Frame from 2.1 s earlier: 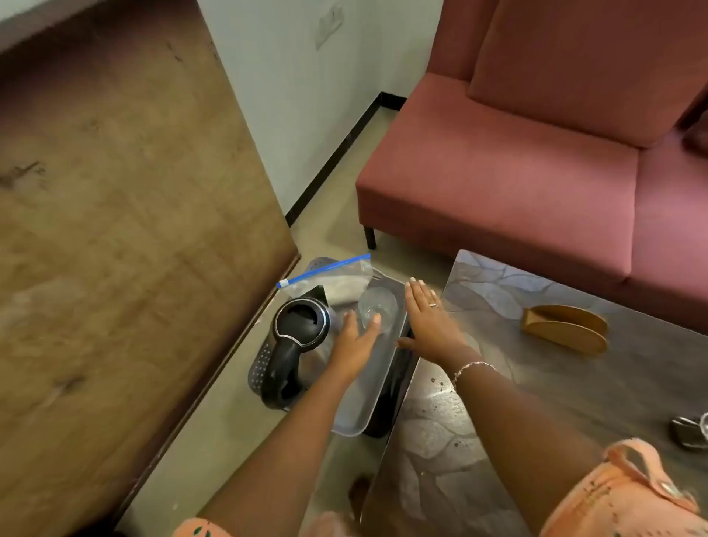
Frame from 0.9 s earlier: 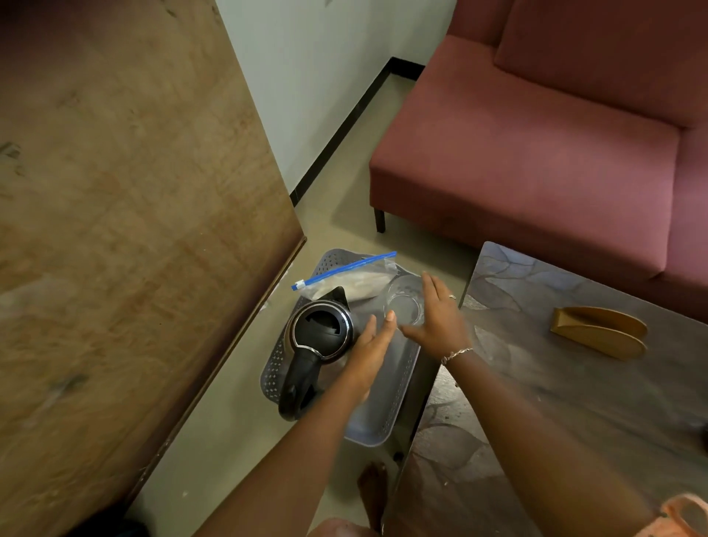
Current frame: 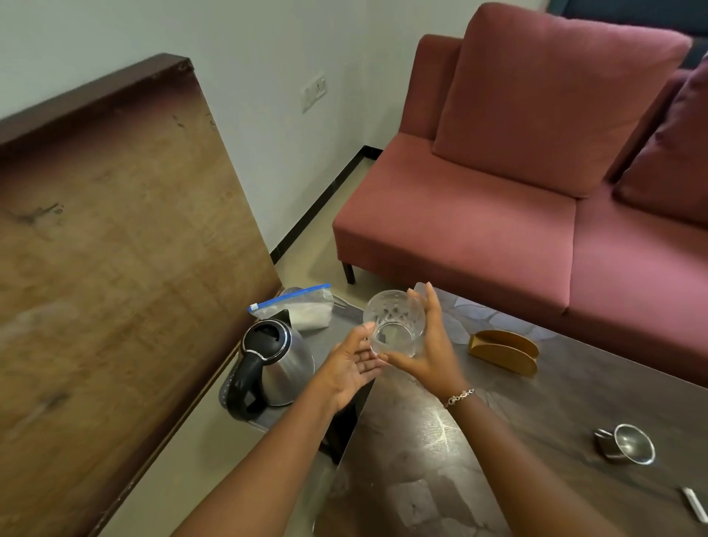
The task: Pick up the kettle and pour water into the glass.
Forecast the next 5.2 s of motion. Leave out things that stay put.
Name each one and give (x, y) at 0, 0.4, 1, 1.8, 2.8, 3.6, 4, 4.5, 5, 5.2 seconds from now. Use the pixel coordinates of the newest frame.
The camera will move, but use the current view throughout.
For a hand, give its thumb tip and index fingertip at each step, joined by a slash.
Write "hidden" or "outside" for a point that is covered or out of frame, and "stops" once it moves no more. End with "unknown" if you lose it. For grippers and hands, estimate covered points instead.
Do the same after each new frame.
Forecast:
clear drinking glass: (395, 323) (413, 325) (387, 290) (388, 287) (439, 316) (480, 353) (492, 372) (490, 376) (489, 384) (490, 388)
steel kettle with black handle: (274, 364) (274, 364) (277, 363) (277, 341) (305, 305) (359, 276) (381, 271) (392, 261) stops
left hand: (385, 332)/(384, 340) (363, 321)/(375, 339) (258, 408)/(242, 392) (234, 369)/(243, 352) (250, 283)/(259, 265) (335, 199)/(349, 177) (375, 187)/(396, 167) (398, 168)/(430, 155) (419, 162)/(443, 148) (435, 166)/(447, 149)
right hand: (376, 352)/(415, 287) (390, 356)/(421, 298) (358, 318)/(400, 264) (358, 310)/(407, 267) (407, 345)/(458, 292) (446, 386)/(501, 327) (460, 409)/(511, 346) (456, 410)/(511, 350) (457, 417)/(512, 358) (457, 420)/(511, 361)

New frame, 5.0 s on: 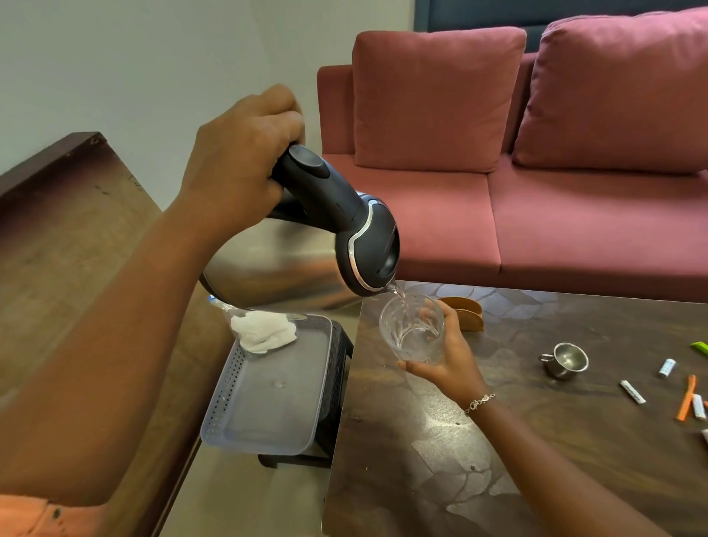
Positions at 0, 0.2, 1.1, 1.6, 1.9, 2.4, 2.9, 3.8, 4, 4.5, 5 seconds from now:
clear drinking glass: (413, 329) (413, 331) (424, 335) (428, 335) (430, 335) (432, 339) (433, 344) (435, 346) (434, 347) (431, 346) (426, 340)
steel kettle with black handle: (302, 250) (303, 252) (312, 254) (317, 253) (320, 250) (321, 252) (324, 256) (323, 252) (321, 251) (316, 246) (307, 238)
left hand: (275, 163)/(288, 150) (280, 162)/(290, 149) (289, 163)/(308, 151) (299, 160)/(316, 151) (309, 155)/(320, 146) (308, 154)/(323, 143) (314, 158)/(327, 147) (310, 158)/(326, 147) (312, 156)/(325, 146) (309, 151)/(324, 135) (303, 136)/(320, 116)
right hand: (395, 364)/(424, 303) (395, 366)/(424, 305) (408, 369)/(437, 309) (411, 370)/(441, 311) (413, 370)/(442, 311) (414, 372)/(444, 313) (414, 377)/(444, 317) (417, 381)/(446, 321) (415, 382)/(444, 322) (414, 381)/(440, 322) (406, 374)/(435, 314)

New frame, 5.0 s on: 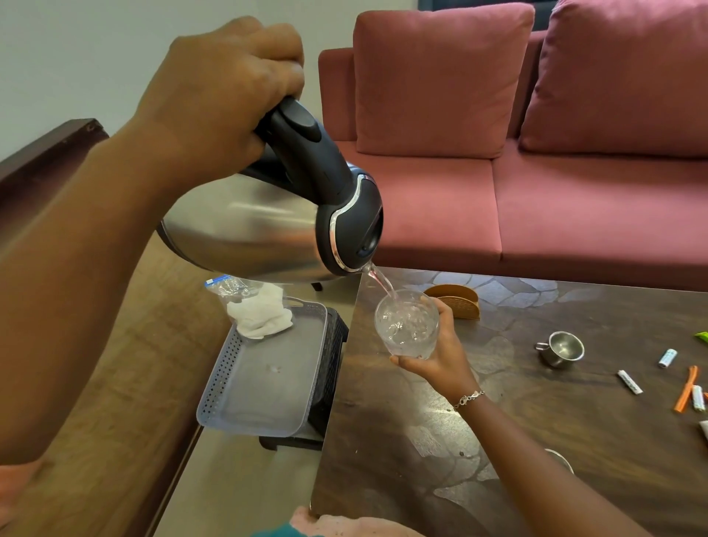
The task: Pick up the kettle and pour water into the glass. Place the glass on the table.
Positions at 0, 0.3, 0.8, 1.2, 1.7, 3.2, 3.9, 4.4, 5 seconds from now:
clear drinking glass: (407, 324) (404, 319) (405, 313) (406, 311) (404, 302) (262, 262) (242, 237) (246, 241) (260, 250)
steel kettle with black handle: (273, 218) (272, 215) (274, 212) (277, 213) (290, 246) (239, 356) (237, 360) (245, 369) (239, 369)
left hand: (264, 112)/(280, 91) (263, 109)/(279, 88) (269, 106)/(282, 89) (270, 111)/(284, 92) (235, 158)/(250, 143) (204, 378)/(202, 366) (212, 384)/(203, 381) (228, 404)/(215, 401) (261, 256)/(282, 262)
right hand: (387, 358)/(417, 299) (384, 354)/(417, 296) (385, 348)/(417, 290) (386, 346)/(417, 289) (382, 341)/(416, 284) (283, 302)/(312, 243) (262, 277)/(298, 225) (264, 281)/(303, 231) (272, 293)/(314, 248)

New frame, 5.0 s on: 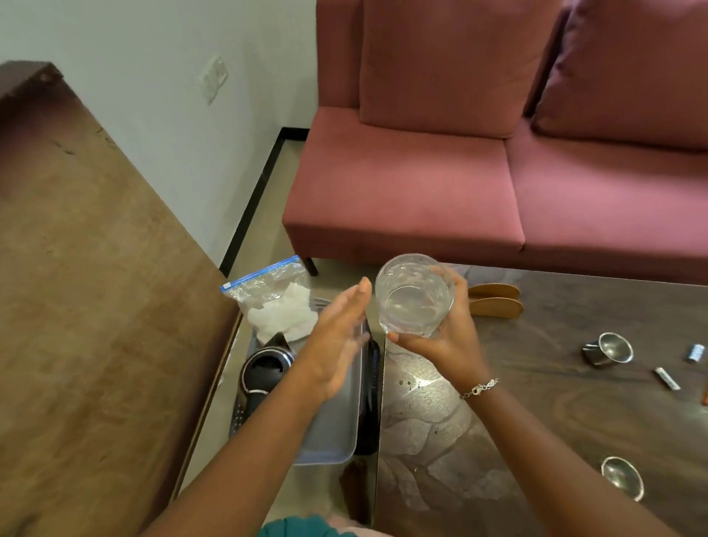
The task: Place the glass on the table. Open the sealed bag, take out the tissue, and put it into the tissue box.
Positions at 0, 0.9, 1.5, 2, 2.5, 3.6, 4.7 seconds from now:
clear drinking glass: (414, 296) (526, 346) (588, 324) (582, 307) (573, 311) stops
left hand: (372, 287)/(389, 291) (534, 347)/(527, 346) (602, 351)/(554, 312) (576, 340)/(565, 291) (555, 326)/(541, 284) (442, 325)/(417, 283) (269, 314)/(250, 294)
right hand: (389, 336)/(425, 271) (532, 373)/(547, 291) (601, 342)/(606, 290) (592, 318)/(603, 284) (583, 322)/(596, 293) (471, 305)/(477, 266) (302, 280)/(317, 264)

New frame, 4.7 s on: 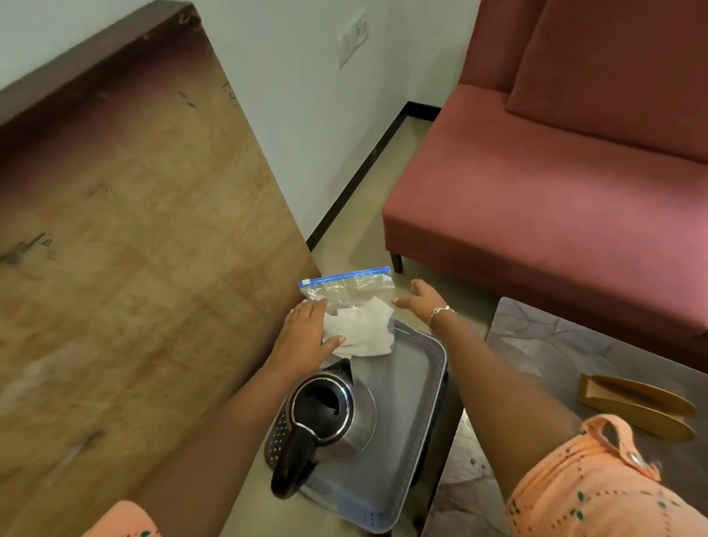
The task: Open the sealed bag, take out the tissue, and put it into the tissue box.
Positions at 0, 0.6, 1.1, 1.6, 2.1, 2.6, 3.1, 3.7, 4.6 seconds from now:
clear zip bag with blue seal: (352, 312) (344, 326) (390, 316) (707, 386) outside outside outside outside outside
left hand: (342, 334)/(328, 301) (307, 327)/(289, 304) (329, 331)/(298, 299) (620, 340)/(670, 342) unknown
right hand: (390, 302)/(412, 284) (370, 296)/(378, 299) (440, 285)/(445, 293) outside unknown

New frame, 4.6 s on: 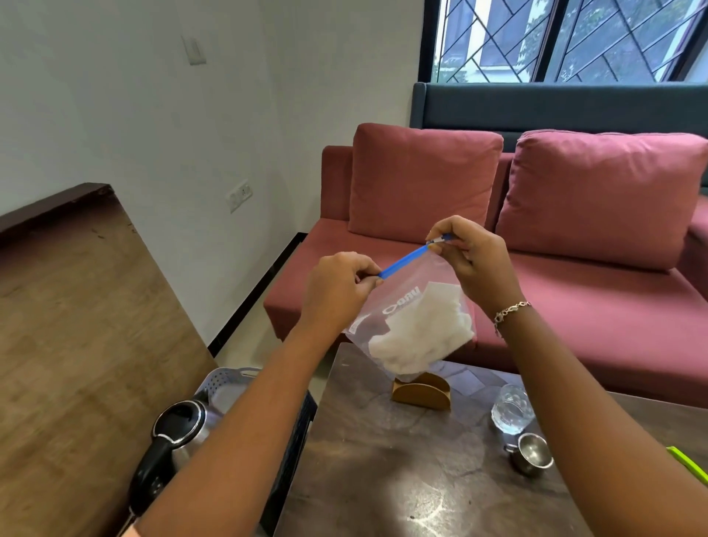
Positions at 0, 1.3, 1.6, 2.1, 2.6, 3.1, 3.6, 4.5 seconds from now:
clear zip bag with blue seal: (412, 310) (382, 356) (377, 358) (379, 362) (376, 376) (365, 379) (375, 381) (355, 377)
left hand: (381, 274)/(382, 270) (387, 315)/(388, 311) (380, 321)/(386, 316) (371, 337)/(383, 329) (365, 341)/(373, 335) (339, 347)/(358, 328) (341, 378)/(355, 365) (341, 388)/(359, 362)
right hand: (431, 244)/(430, 240) (392, 319)/(388, 320) (387, 324)/(387, 327) (382, 340)/(381, 341) (379, 345)/(376, 348) (396, 354)/(391, 358) (395, 354)/(391, 354) (358, 397)/(344, 380)

